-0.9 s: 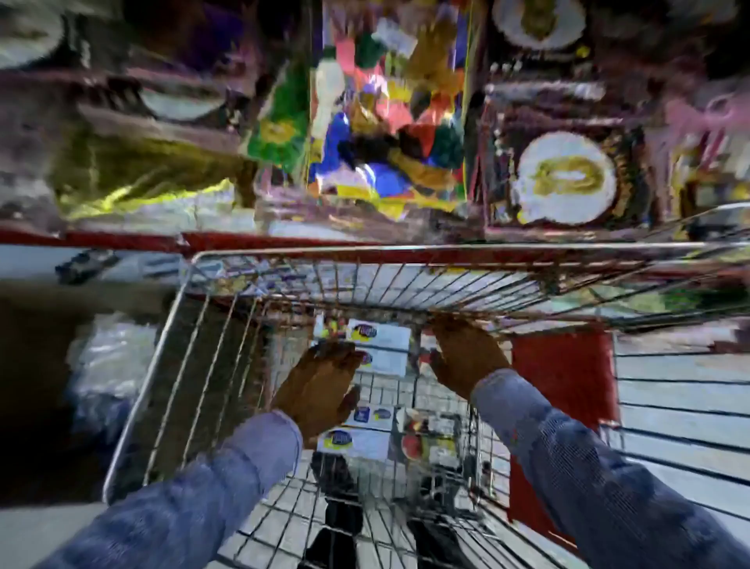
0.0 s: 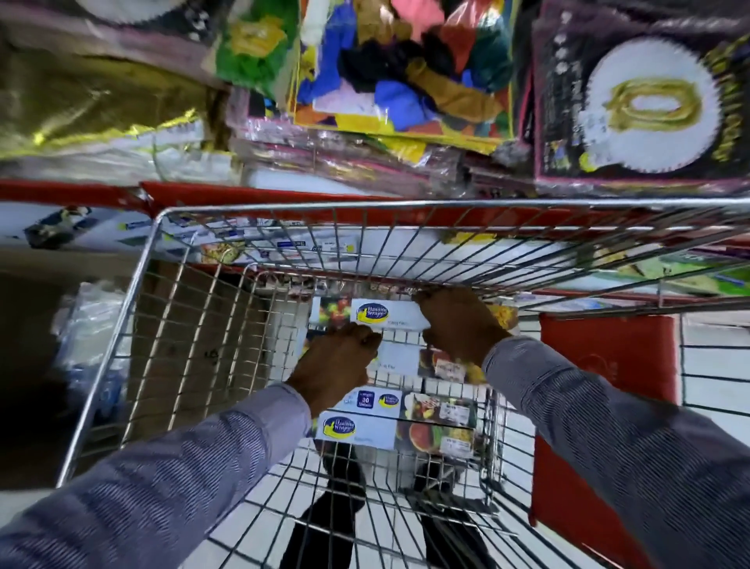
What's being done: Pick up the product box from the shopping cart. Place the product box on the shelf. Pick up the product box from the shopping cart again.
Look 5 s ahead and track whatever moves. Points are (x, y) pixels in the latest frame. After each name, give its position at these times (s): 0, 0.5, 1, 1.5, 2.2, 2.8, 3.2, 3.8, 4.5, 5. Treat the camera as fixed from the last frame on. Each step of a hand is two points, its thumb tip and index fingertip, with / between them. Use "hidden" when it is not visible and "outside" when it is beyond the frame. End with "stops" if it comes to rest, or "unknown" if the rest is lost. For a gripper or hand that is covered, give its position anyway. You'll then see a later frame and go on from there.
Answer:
light blue food wrap box: (410, 316) (526, 100) hidden hidden hidden hidden hidden hidden hidden hidden
light blue food wrap box: (396, 359) (582, 403) hidden hidden hidden hidden hidden hidden hidden hidden
light blue box with purple label: (398, 405) (398, 405) (398, 405) (398, 405) (398, 405) (398, 405) (398, 405) (398, 405) (398, 405) (380, 401)
light blue box with purple label: (395, 435) (395, 435) (395, 435) (395, 435) (395, 435) (395, 435) (395, 435) (395, 435) (395, 435) (379, 436)
left hand: (347, 379)/(365, 339) (384, 496)/(437, 262) unknown
right hand: (432, 329)/(425, 300) (626, 199)/(620, 89) unknown

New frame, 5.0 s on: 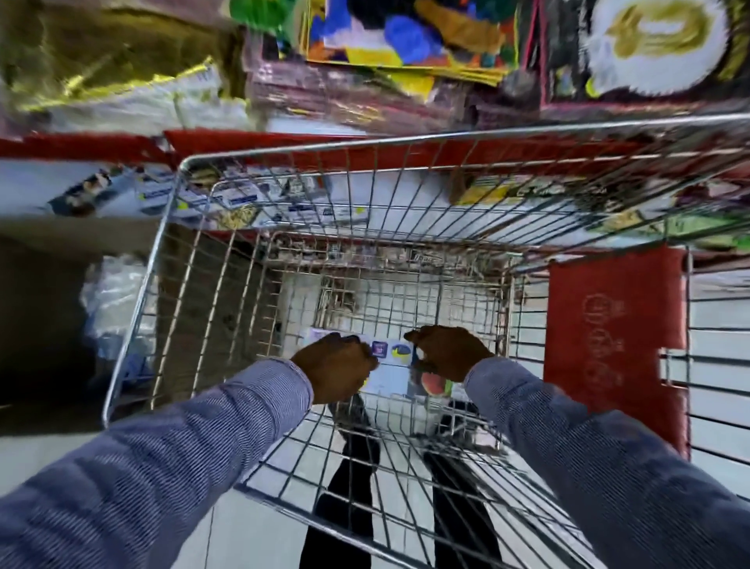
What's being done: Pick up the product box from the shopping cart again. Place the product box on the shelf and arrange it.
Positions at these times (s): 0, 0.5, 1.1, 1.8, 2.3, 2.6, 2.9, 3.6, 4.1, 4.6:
light blue box with purple label: (393, 352) (400, 335) (432, 180) hidden hidden hidden hidden hidden hidden hidden
light blue box with purple label: (393, 381) (391, 380) (417, 308) hidden hidden hidden hidden hidden hidden hidden
left hand: (343, 384)/(346, 381) (363, 373)/(369, 366) (398, 342)/(399, 283) unknown
right hand: (413, 361)/(411, 332) (420, 350)/(411, 315) (442, 240)/(449, 162) unknown

